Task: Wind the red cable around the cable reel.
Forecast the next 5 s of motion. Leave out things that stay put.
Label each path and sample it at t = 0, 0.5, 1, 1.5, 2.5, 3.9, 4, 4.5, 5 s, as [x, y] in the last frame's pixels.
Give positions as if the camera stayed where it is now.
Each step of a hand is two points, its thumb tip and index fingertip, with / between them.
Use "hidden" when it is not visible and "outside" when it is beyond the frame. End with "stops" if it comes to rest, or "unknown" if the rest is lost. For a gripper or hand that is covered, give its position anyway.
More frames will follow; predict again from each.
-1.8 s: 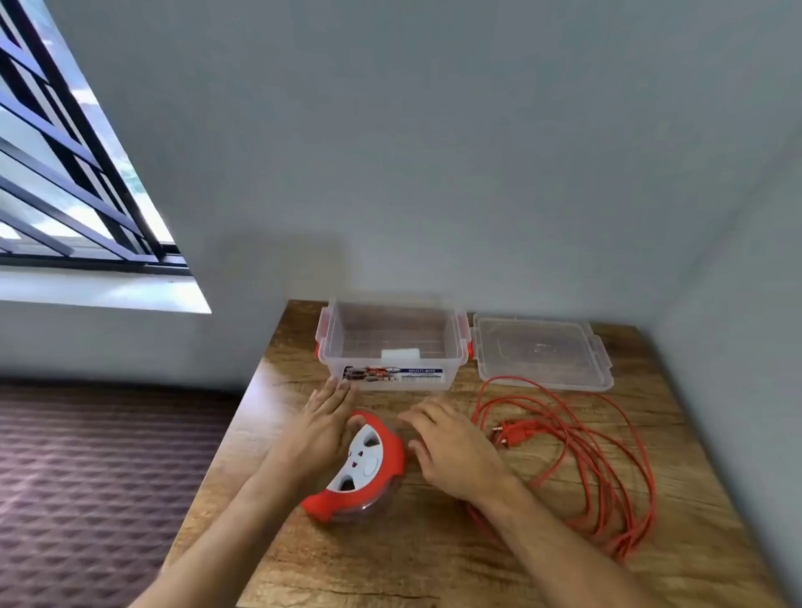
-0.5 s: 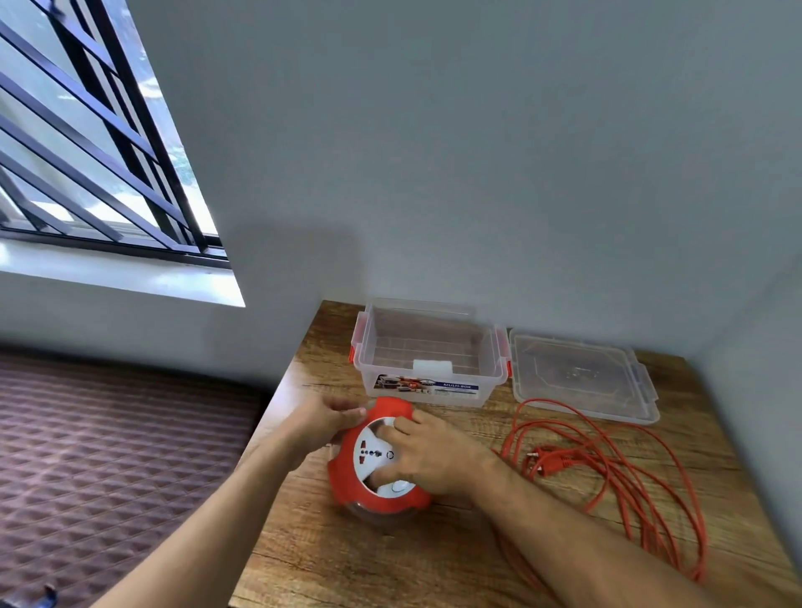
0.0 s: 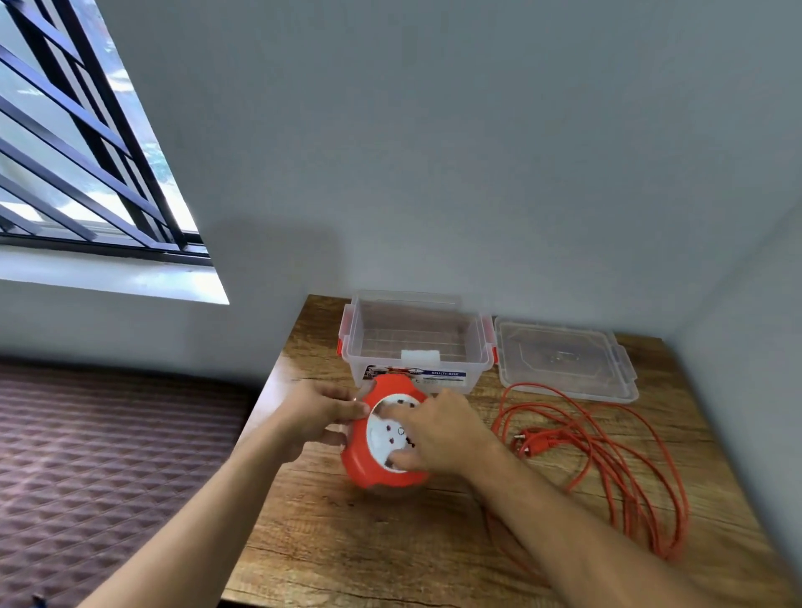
red and white cable reel: [391, 434] [389, 429] [386, 445] [409, 403] [398, 426] [411, 398] [424, 377] [426, 391] [397, 409]
red cable with plug: [591, 474] [591, 474] [571, 483] [589, 467] [570, 486] [550, 505] [558, 495] [581, 470] [547, 507]
left hand: [369, 410]/[364, 403] [369, 399]/[368, 393] [389, 389]/[387, 391] [390, 378]/[391, 369] [392, 372]/[394, 375] [400, 353]/[405, 354] [402, 351]/[407, 342] [423, 364]/[411, 365] [400, 350]/[390, 364]
right hand: [387, 446]/[376, 396] [404, 410]/[410, 386] [432, 450]/[377, 455] [395, 388]/[434, 374] [435, 441]/[383, 429] [424, 421]/[390, 378] [418, 398]/[418, 342] [433, 369]/[431, 393] [438, 415]/[385, 419]

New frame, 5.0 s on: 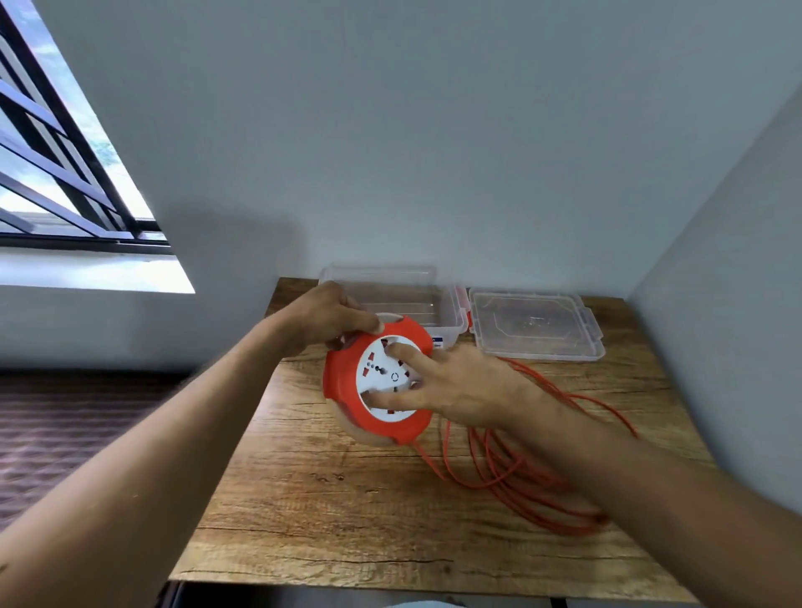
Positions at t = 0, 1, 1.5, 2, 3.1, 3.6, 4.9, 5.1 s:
red and white cable reel: [380, 380] [416, 339] [395, 376] [420, 338] [410, 353] [413, 365] [416, 337] [408, 351]
red cable with plug: [526, 461] [549, 433] [535, 466] [546, 445] [545, 454] [569, 428] [540, 465] [535, 473]
left hand: [379, 323]/[370, 338] [400, 325]/[388, 343] [397, 328]/[380, 340] [402, 322]/[390, 339] [395, 330]/[386, 344] [401, 353]/[386, 363] [392, 320]/[393, 326] [395, 317]/[391, 330]
right hand: [420, 383]/[369, 390] [429, 330]/[424, 351] [435, 385]/[384, 367] [408, 337]/[442, 302] [408, 376]/[398, 323] [418, 353]/[414, 373] [449, 331]/[448, 338] [444, 375]/[406, 360]

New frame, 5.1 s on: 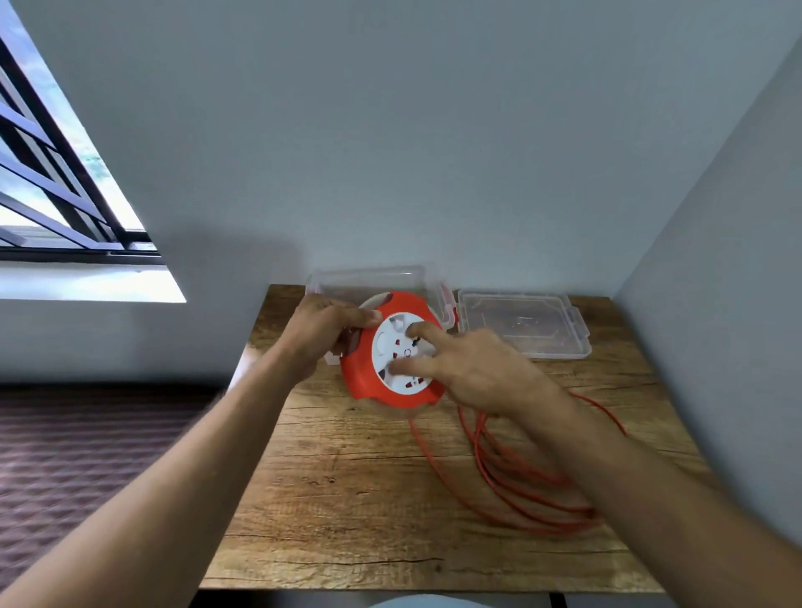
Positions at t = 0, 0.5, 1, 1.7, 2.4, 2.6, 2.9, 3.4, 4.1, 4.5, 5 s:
red and white cable reel: [393, 351] [407, 351] [392, 366] [397, 377] [391, 410] [386, 424] [389, 410] [412, 348] [398, 401] [412, 347] [403, 340]
red cable with plug: [520, 466] [539, 448] [541, 452] [550, 421] [526, 439] [523, 441] [528, 432] [536, 413] [515, 451] [533, 424] [531, 423]
left hand: [380, 317]/[377, 331] [394, 332]/[388, 337] [375, 333]/[359, 354] [391, 344]/[386, 355] [384, 356]/[373, 374] [395, 367]/[374, 380] [395, 353]/[389, 364] [399, 337]/[394, 326] [396, 346]/[389, 358] [405, 320]/[406, 313] [388, 310]/[387, 312]
right hand: [430, 374]/[391, 359] [405, 374]/[410, 323] [425, 360]/[415, 336] [403, 400]/[391, 349] [448, 418]/[410, 423] [435, 430]/[391, 439] [426, 428]/[380, 411] [412, 329]/[423, 348] [437, 409]/[385, 402] [404, 357]/[434, 318] [423, 332]/[432, 327]

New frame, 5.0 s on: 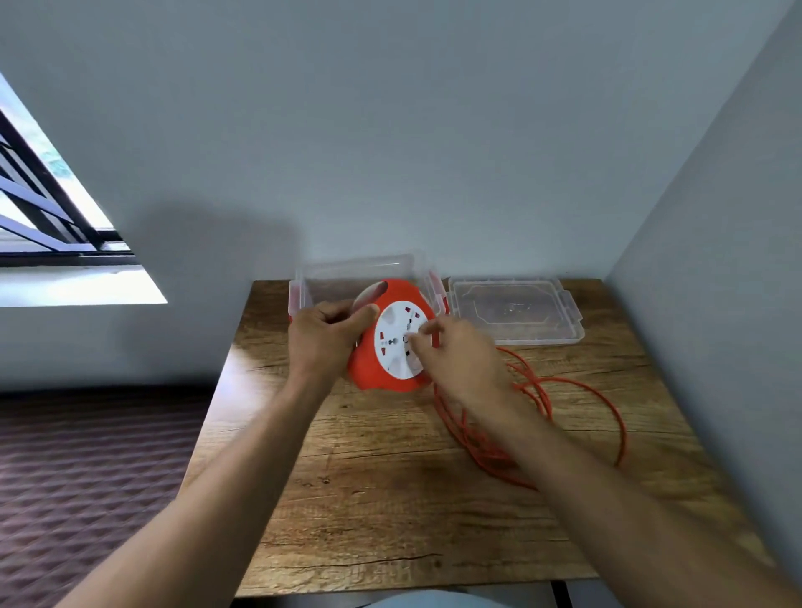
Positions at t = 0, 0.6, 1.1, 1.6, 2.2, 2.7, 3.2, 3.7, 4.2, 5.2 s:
red and white cable reel: [392, 336] [386, 380] [405, 341] [397, 343] [390, 382] [414, 333] [392, 355] [385, 391] [401, 356] [394, 387]
red cable with plug: [526, 416] [511, 441] [538, 406] [528, 422] [520, 436] [540, 403] [513, 438] [504, 457] [538, 415] [512, 458]
left hand: [375, 306]/[374, 309] [390, 328]/[390, 333] [393, 305]/[392, 294] [386, 308]/[381, 306] [404, 329]/[394, 333] [410, 316]/[399, 292] [397, 307]/[402, 302] [406, 336]/[392, 333] [412, 319]/[404, 308] [412, 330]/[405, 329]
right hand: [413, 327]/[421, 321] [419, 398]/[375, 380] [398, 327]/[424, 317] [421, 334]/[428, 332] [413, 397]/[371, 378] [403, 327]/[436, 319] [429, 380]/[400, 350] [424, 398]/[378, 395] [402, 382]/[397, 329] [431, 386]/[385, 395]

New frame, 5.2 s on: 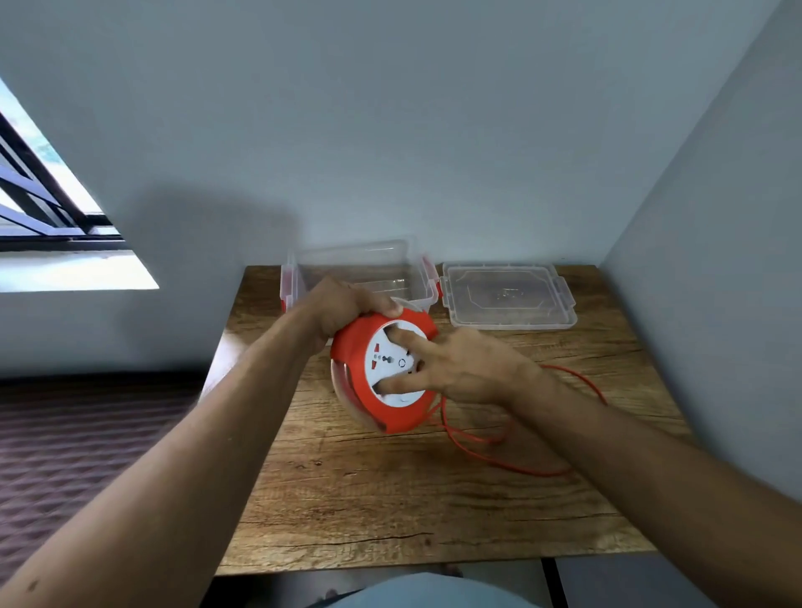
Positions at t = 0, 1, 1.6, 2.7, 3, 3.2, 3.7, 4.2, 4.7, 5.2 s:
red and white cable reel: [385, 370] [394, 330] [377, 380] [391, 339] [381, 371] [384, 372] [411, 328] [383, 374] [374, 402] [405, 343]
red cable with plug: [501, 439] [505, 439] [500, 448] [420, 473] [407, 519] [406, 519] [475, 470] [470, 494] [439, 531] hidden
left hand: [402, 313]/[396, 312] [395, 290]/[395, 282] [399, 323]/[388, 322] [395, 292]/[397, 284] [407, 321]/[403, 323] [408, 320]/[399, 317] [417, 296]/[412, 286] [388, 323]/[378, 324] [402, 346]/[397, 346] [410, 310]/[411, 302]
right hand: [422, 369]/[375, 378] [427, 355]/[398, 331] [416, 392]/[369, 387] [441, 363]/[394, 353] [425, 371]/[373, 380] [420, 381]/[374, 375] [404, 331]/[438, 302] [432, 382]/[391, 367] [422, 422]/[367, 414] [395, 349]/[424, 315]

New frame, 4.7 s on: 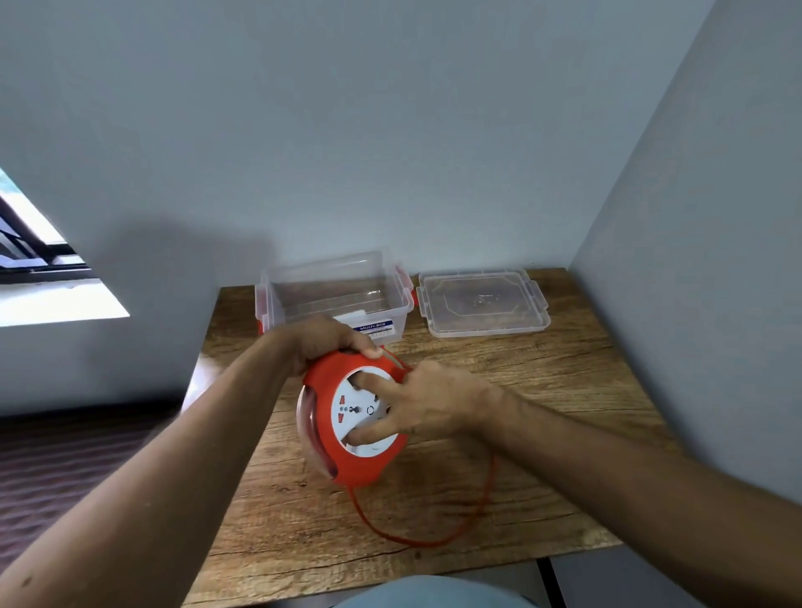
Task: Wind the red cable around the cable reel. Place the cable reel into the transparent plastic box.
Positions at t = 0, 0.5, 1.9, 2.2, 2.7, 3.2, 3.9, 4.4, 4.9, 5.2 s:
red and white cable reel: [355, 416] [382, 355] [354, 424] [373, 374] [371, 379] [367, 389] [339, 262] [327, 283] [353, 315] [379, 350]
red cable with plug: [426, 542] hidden hidden hidden [435, 442] [439, 435] [410, 289] [385, 302] [413, 337] [442, 368]
transparent plastic box: [333, 302] [333, 302] [333, 302] [333, 302] [333, 302] [333, 302] [333, 302] [333, 302] [361, 312] [387, 344]
left hand: [379, 358]/[376, 358] [385, 322]/[386, 315] [379, 366]/[371, 363] [372, 331]/[370, 329] [354, 335]/[356, 340] [333, 360]/[346, 353] [300, 246]/[302, 251] [313, 274]/[283, 257] [334, 300]/[319, 279] [349, 326]/[338, 313]
right hand: [404, 433]/[348, 429] [373, 362]/[400, 327] [396, 445]/[346, 432] [370, 401]/[368, 345] [393, 355]/[390, 341] [393, 384]/[397, 381] [363, 255]/[372, 240] [344, 284]/[353, 270] [369, 324]/[378, 310] [397, 356]/[408, 335]

